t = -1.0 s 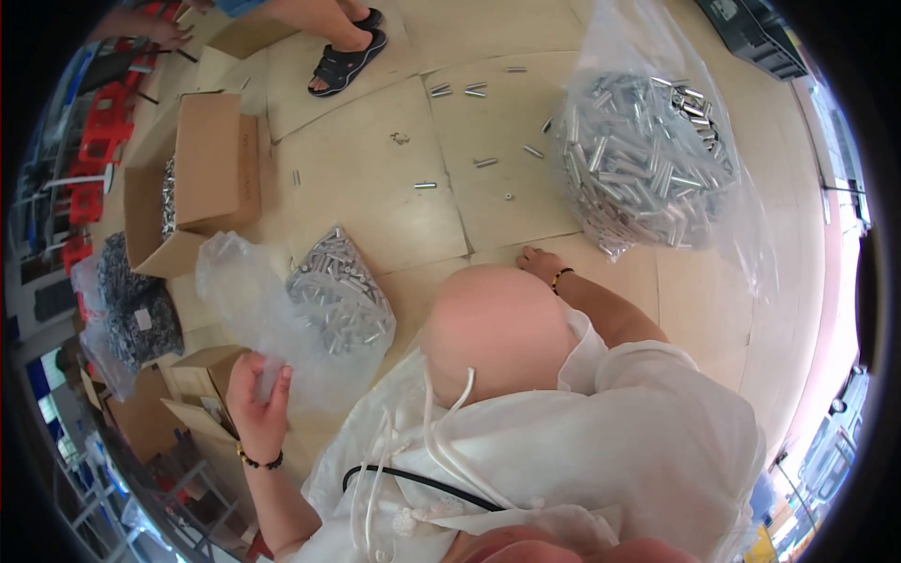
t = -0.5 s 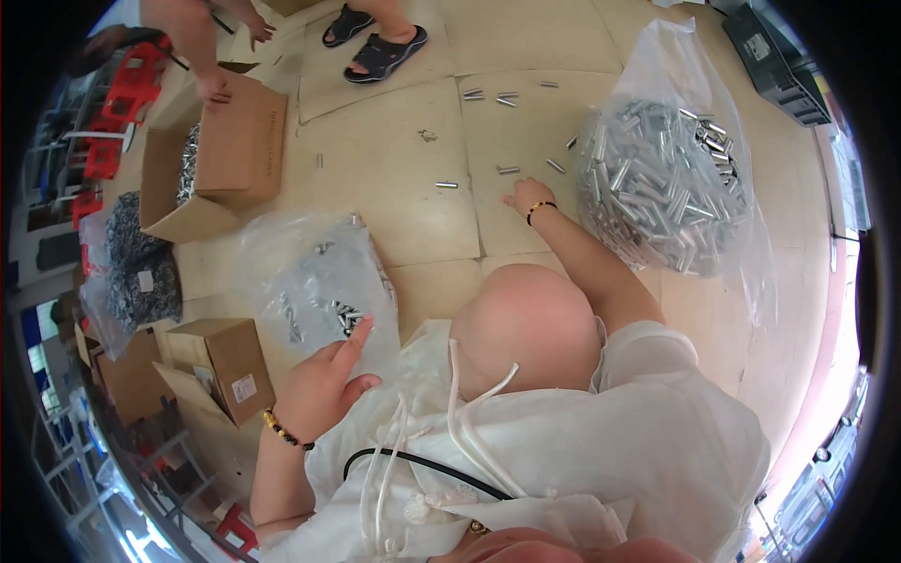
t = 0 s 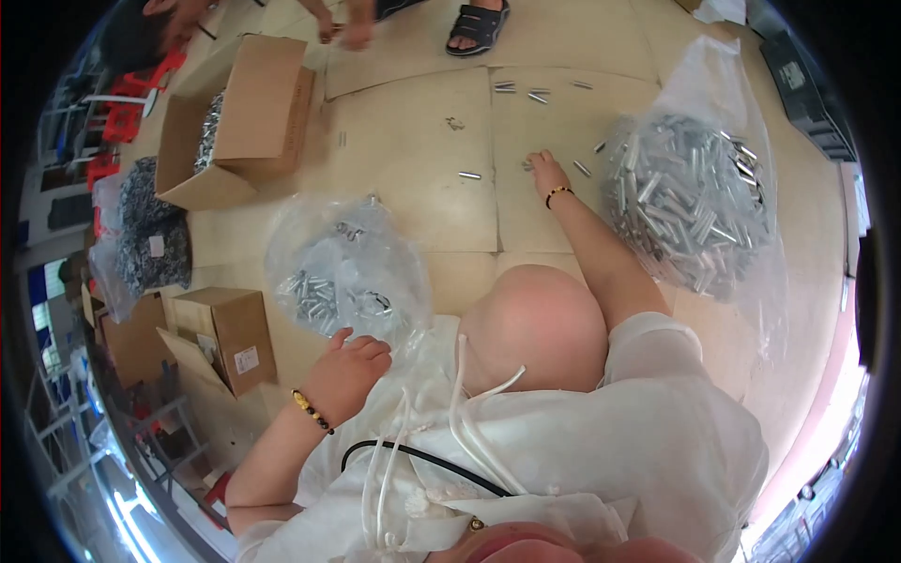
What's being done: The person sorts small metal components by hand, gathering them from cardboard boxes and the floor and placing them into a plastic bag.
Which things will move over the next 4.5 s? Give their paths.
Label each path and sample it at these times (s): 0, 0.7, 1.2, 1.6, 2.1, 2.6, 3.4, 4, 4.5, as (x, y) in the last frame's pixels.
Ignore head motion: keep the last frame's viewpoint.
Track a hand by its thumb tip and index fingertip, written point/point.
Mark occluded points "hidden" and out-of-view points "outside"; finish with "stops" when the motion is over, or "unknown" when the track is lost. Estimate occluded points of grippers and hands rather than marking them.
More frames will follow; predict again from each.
small clear plastic bag of metal parts: (345, 281) (326, 278) (317, 279) (313, 292) (317, 285) (326, 293) (282, 317) (303, 316) (299, 304)
small silver metal tube: (470, 176) (467, 174) (313, 151) hidden hidden hidden hidden hidden hidden
left hand: (372, 376)/(385, 361) (353, 389)/(371, 371) (345, 381)/(366, 351) (347, 399)/(367, 364) (331, 403)/(346, 364) (310, 373)/(280, 337) (214, 344)/(229, 332) (235, 359)/(241, 372) (220, 359)/(232, 363)
right hand: (538, 171)/(535, 161) (470, 181)/(468, 177) (311, 167)/(286, 154) (328, 315)/(327, 303) (325, 215)/(340, 212) (383, 244)/(382, 184) (317, 255)/(301, 226) (296, 263)/(335, 234) (321, 232)/(316, 233)

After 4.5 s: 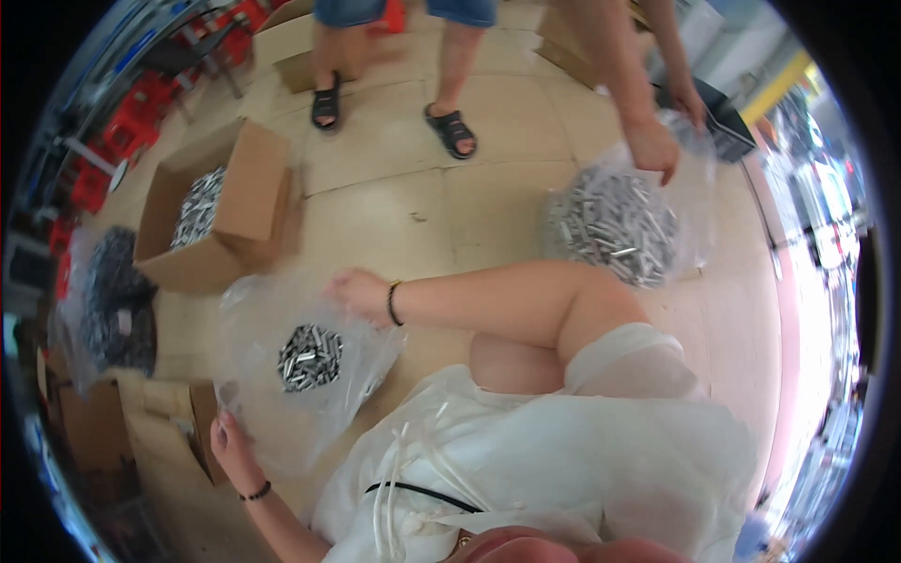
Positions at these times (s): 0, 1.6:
small clear plastic bag of metal parts: (310, 359) (275, 360)
left hand: (223, 414)/(234, 420) (179, 419)/(185, 399)
right hand: (328, 295)/(323, 297) (447, 365)/(455, 364)

